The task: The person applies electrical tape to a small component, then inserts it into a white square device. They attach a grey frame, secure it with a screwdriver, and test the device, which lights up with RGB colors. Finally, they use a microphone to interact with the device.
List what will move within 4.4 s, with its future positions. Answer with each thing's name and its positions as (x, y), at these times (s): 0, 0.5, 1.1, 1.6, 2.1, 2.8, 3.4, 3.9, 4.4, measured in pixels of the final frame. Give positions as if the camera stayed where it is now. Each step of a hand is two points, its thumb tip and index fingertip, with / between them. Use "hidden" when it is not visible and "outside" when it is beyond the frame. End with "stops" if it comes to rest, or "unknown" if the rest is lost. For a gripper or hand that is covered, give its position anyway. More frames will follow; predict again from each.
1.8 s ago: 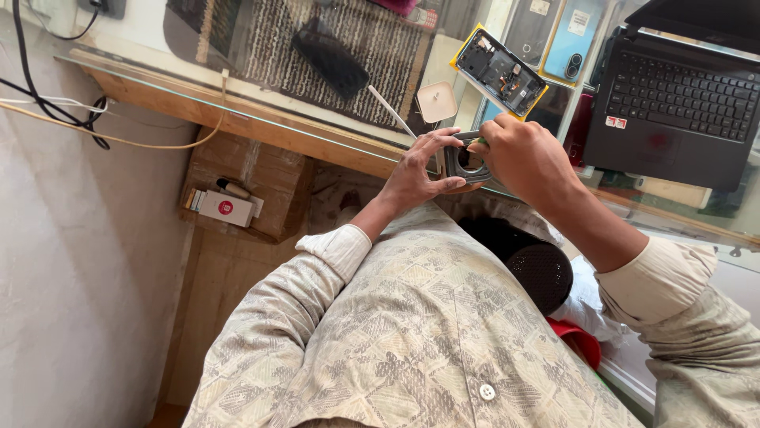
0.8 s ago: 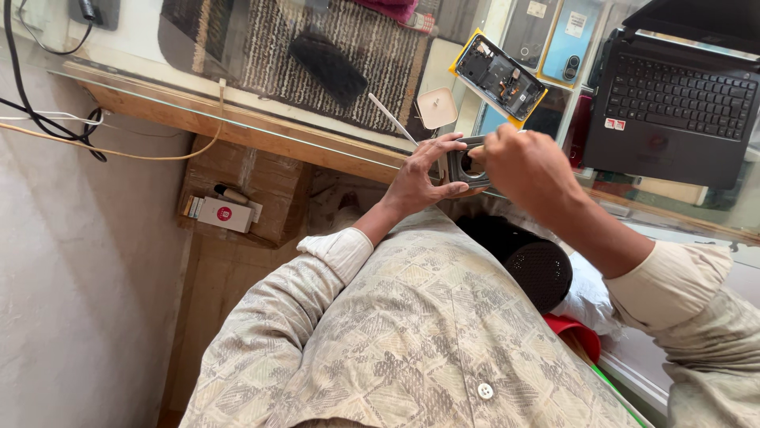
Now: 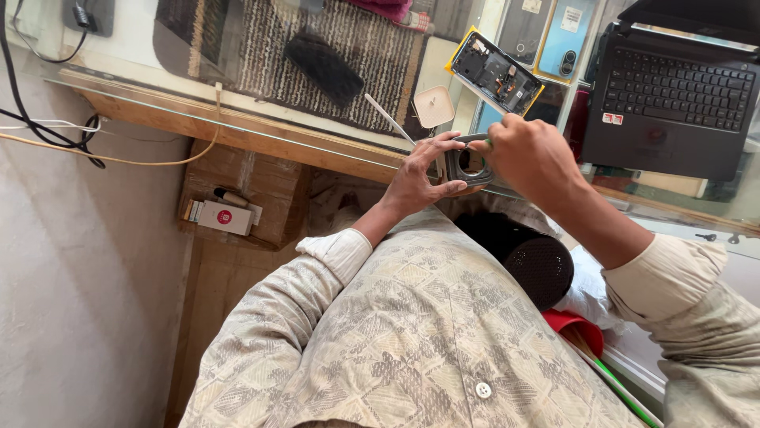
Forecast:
left hand: (469, 188)/(465, 145) (469, 189)/(463, 143) (467, 189)/(455, 135) (461, 182)/(451, 130) (462, 178)/(451, 124) (461, 180)/(452, 129) stops
right hand: (478, 151)/(497, 143) (473, 147)/(494, 143) (470, 152)/(491, 147) (467, 151)/(486, 145) (470, 152)/(478, 138) (470, 147)/(484, 143) (471, 146)/(481, 142) (472, 144)/(481, 135) (475, 142)/(482, 135)

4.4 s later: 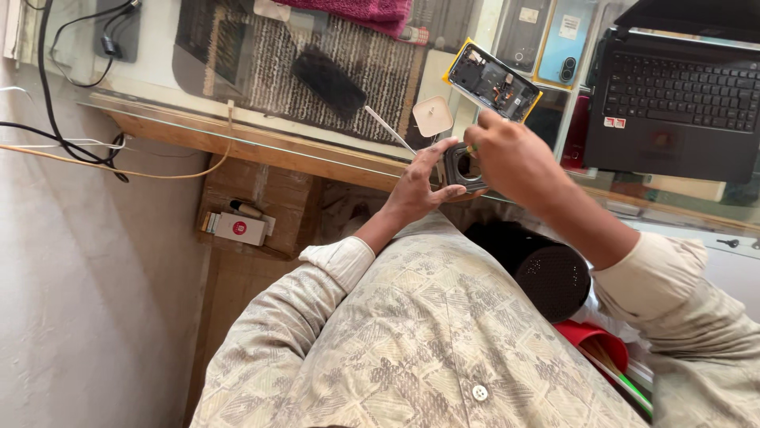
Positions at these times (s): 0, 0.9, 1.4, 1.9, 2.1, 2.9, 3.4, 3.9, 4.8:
square speaker device with grey frame: (465, 169) (468, 166) (468, 166) (468, 166) (468, 166) (468, 166) (470, 164) (477, 160) (475, 156)
green-handled screwdriver: (471, 150) (534, 162) (532, 171) (511, 166) (510, 167) (524, 179) (545, 180) (515, 186) (500, 170)
left hand: (466, 192)/(454, 138) (435, 114)/(427, 110) (433, 109)/(425, 112) (452, 139)/(454, 132) (451, 141)/(454, 136) (476, 165)/(467, 135) (464, 191)/(468, 139) (468, 200)/(482, 164) (460, 189)/(471, 166)
right hand: (471, 151)/(478, 143) (527, 157)/(537, 150) (527, 169)/(535, 161) (507, 165)/(513, 156) (505, 166)/(511, 157) (524, 178)/(526, 170) (548, 180)/(551, 174) (510, 185)/(520, 181) (490, 172)/(498, 166)

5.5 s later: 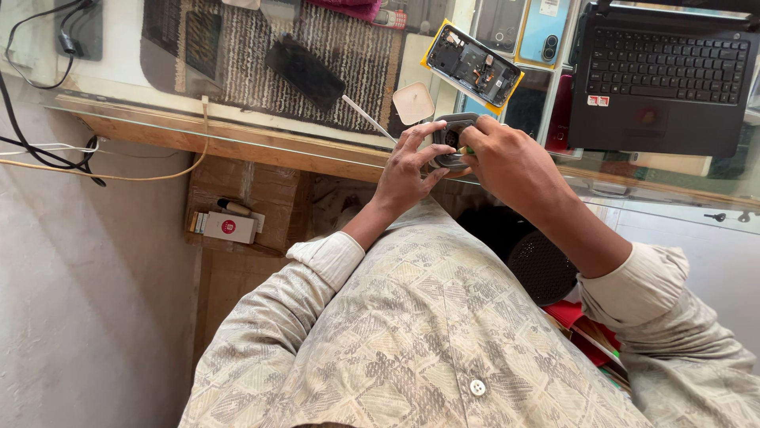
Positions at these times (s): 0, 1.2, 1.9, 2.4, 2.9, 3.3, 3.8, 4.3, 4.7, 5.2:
green-handled screwdriver: (465, 151) hidden hidden hidden hidden hidden hidden (462, 150) (471, 147) (483, 142)
left hand: (447, 174)/(452, 153) (448, 171)/(452, 150) (449, 171)/(452, 148) (449, 170)/(451, 149) (448, 168)/(452, 147) (449, 169)/(452, 149) (449, 170)/(452, 149) (449, 171)/(453, 150) (449, 172)/(453, 152) (441, 147)/(436, 124)
right hand: (464, 158)/(474, 149) (464, 154)/(481, 149) (470, 158)/(476, 145) (466, 156)/(477, 149) (468, 155)/(475, 150) (467, 156)/(472, 146) (467, 158)/(470, 149) (471, 161)/(475, 152) (465, 162)/(470, 153) (481, 149)/(487, 141)

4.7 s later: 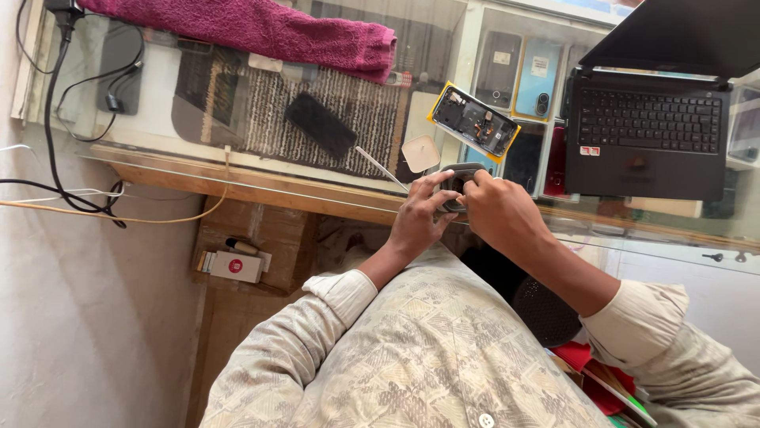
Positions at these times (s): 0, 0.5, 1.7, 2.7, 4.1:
green-handled screwdriver: (474, 194) (486, 190) (529, 225) (525, 231) (525, 244)
left hand: (454, 217)/(457, 198) (446, 194)/(441, 172) (436, 142)/(432, 141) (463, 212)/(468, 203) (469, 218)/(482, 223)
right hand: (470, 208)/(474, 199) (485, 197)/(490, 189) (528, 227)/(534, 216) (526, 235)/(531, 225) (525, 245)/(534, 239)

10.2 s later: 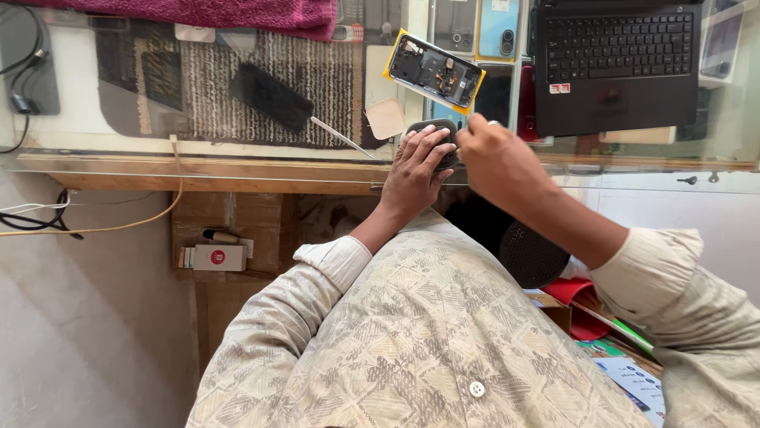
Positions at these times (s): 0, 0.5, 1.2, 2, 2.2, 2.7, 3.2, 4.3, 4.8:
square speaker device with grey frame: (433, 145) (431, 145) (433, 144) (429, 147) (429, 147) (375, 182) (367, 206) (444, 211) (456, 200)
beige square grille cover: (386, 119) (386, 119) (386, 119) (386, 119) (386, 119) (386, 119) (418, 104) (451, 210) (461, 207)
left hand: (452, 170)/(453, 144) (451, 170)/(451, 144) (451, 170)/(453, 144) (433, 175)/(406, 108) (435, 173)/(414, 117) (392, 214)/(345, 150) (390, 232)/(336, 176) (449, 251)/(427, 169) (462, 241)/(431, 149)
right hand: (463, 155)/(476, 151) (461, 159)/(469, 151) (462, 157)/(473, 149) (509, 134)/(516, 115) (497, 134)/(505, 115) (402, 145)/(392, 101) (415, 114)/(399, 72) (462, 251)/(448, 191) (481, 197)/(455, 148)

